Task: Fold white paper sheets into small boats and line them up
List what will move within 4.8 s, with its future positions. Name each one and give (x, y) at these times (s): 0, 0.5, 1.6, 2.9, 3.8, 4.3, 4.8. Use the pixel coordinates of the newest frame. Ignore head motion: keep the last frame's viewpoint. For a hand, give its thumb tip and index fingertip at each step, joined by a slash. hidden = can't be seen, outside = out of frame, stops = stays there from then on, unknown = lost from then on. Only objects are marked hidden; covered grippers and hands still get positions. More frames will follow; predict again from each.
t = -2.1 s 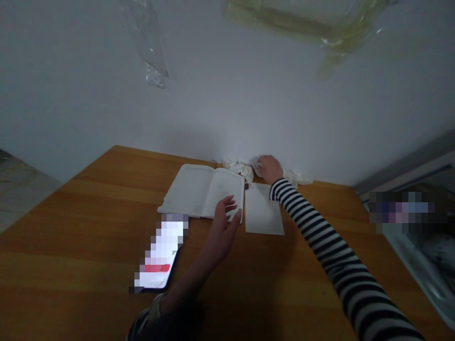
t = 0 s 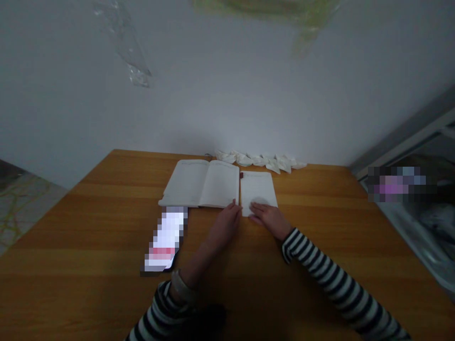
white paper sheet: (259, 192) (259, 193) (259, 194) (257, 192) (259, 192) (260, 201) (251, 241)
left hand: (241, 214)/(246, 213) (253, 214)/(247, 202) (260, 214)/(260, 209) (261, 200)/(254, 208) (257, 200)/(252, 205) (238, 205)/(232, 213) (225, 251)/(225, 223)
right hand: (251, 217)/(248, 210) (255, 214)/(250, 209) (290, 195)/(286, 192) (262, 207)/(260, 191) (261, 212)/(270, 191) (267, 214)/(289, 192) (257, 245)/(250, 234)

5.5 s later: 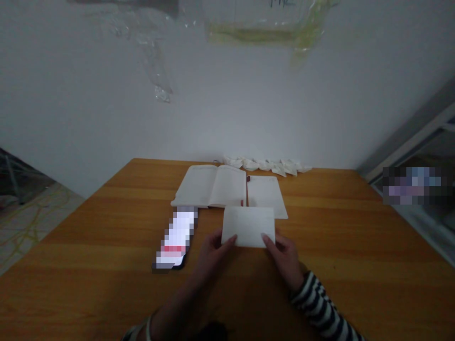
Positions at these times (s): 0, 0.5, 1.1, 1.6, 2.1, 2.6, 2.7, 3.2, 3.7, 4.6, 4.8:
white paper sheet: (249, 226) (245, 231) (248, 236) (249, 236) (249, 236) (249, 236) (250, 236) (250, 237) (250, 238) (246, 237) (251, 241)
left hand: (237, 237)/(239, 233) (231, 229)/(231, 222) (230, 231)/(234, 230) (230, 229)/(237, 236) (230, 231)/(234, 241) (230, 231)/(235, 242) (230, 231)/(235, 241) (229, 232)/(233, 237) (230, 232)/(235, 240) (228, 231)/(231, 243) (231, 234)/(234, 245)
right hand: (264, 238)/(261, 245) (262, 240)/(267, 242) (268, 240)/(268, 251) (270, 238)/(269, 251) (268, 238)/(268, 251) (269, 238)/(268, 250) (270, 237)/(269, 251) (269, 240)/(269, 253) (270, 239)/(270, 252) (261, 232)/(268, 221) (262, 233)/(261, 226)

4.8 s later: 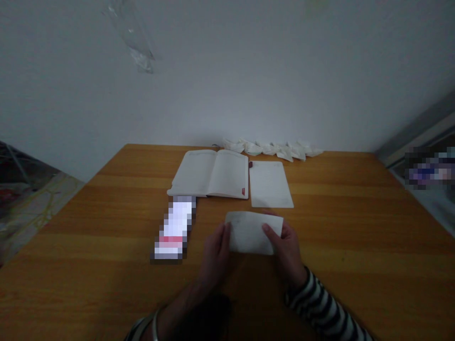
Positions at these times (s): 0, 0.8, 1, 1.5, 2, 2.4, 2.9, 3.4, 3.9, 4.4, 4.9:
white paper sheet: (253, 233) (246, 230) (249, 227) (253, 232) (250, 235) (249, 233) (251, 248) (245, 259) (246, 260) (246, 261) (248, 265)
left hand: (230, 226)/(235, 237) (227, 224)/(224, 212) (226, 223)/(226, 211) (232, 226)/(235, 219) (228, 223)/(233, 219) (225, 223)/(227, 216) (233, 227)/(241, 213) (239, 237)/(249, 227) (239, 237)/(248, 225) (241, 237)/(248, 225) (243, 242)/(253, 234)
right hand: (265, 226)/(264, 216) (263, 226)/(271, 206) (270, 223)/(277, 205) (276, 220)/(272, 209) (268, 223)/(264, 219) (269, 221)/(266, 215) (265, 229)/(262, 227) (259, 232)/(255, 222) (257, 238)/(254, 242) stops

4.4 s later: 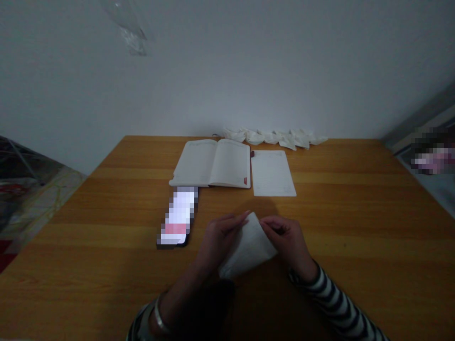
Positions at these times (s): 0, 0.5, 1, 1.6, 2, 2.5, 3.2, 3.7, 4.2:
white paper sheet: (249, 246) (251, 250) (252, 254) (249, 252) (248, 255) (253, 257) (262, 229) (262, 231) (250, 235)
left hand: (243, 224)/(250, 213) (245, 229)/(255, 222) (242, 230)/(257, 217) (241, 228)/(251, 215) (243, 231)/(255, 219) (248, 233)/(259, 221) (242, 219)/(241, 207) (241, 220)/(244, 217) (234, 229)/(245, 219)
right hand: (259, 225)/(255, 227) (259, 224)/(255, 226) (258, 224)/(252, 225) (258, 227)/(253, 230) (259, 229)/(251, 226) (259, 223)/(255, 230) (288, 208)/(286, 212) (285, 207)/(282, 211) (274, 213)/(271, 215)

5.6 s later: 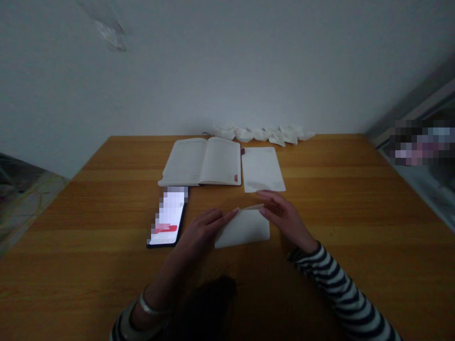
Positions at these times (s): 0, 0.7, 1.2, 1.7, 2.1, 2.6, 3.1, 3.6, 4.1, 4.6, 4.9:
left hand: (222, 227)/(237, 208) (222, 224)/(234, 205) (227, 221)/(236, 209) (226, 224)/(240, 211) (222, 221)/(237, 212) (230, 235)/(234, 214) (227, 249)/(232, 215) (228, 250)/(235, 215) (223, 237)/(236, 215) (248, 282)/(250, 244) (213, 276)/(220, 244)
right hand: (261, 210)/(258, 196) (259, 215)/(252, 207) (259, 213)/(256, 212) (255, 212)/(253, 212) (257, 228)/(256, 222) (260, 241)/(254, 217) (237, 260)/(228, 231) (262, 278)/(258, 240) (224, 278)/(224, 247) (247, 278)/(261, 241) (254, 267)/(264, 241)

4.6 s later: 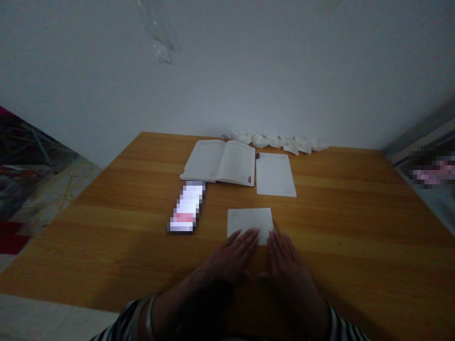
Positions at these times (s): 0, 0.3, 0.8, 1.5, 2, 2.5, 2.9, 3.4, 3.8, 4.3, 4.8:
white paper sheet: (250, 225) (250, 226) (249, 214) (248, 222) (251, 218) stops
left hand: (252, 278)/(257, 243) (221, 267)/(229, 237) (248, 231)/(256, 221) (240, 225)/(252, 213) (242, 228)/(245, 231) (237, 215)/(233, 199) (236, 214)/(234, 202) (236, 219)/(239, 210) (236, 223)/(240, 219) (234, 224)/(238, 213) (234, 224)/(239, 212)
right hand: (252, 274)/(267, 241) (260, 265)/(270, 241) (259, 238)/(264, 227) (264, 234)/(258, 234) (260, 233)/(257, 231) (258, 217)/(262, 222) (260, 209)/(267, 220) stops

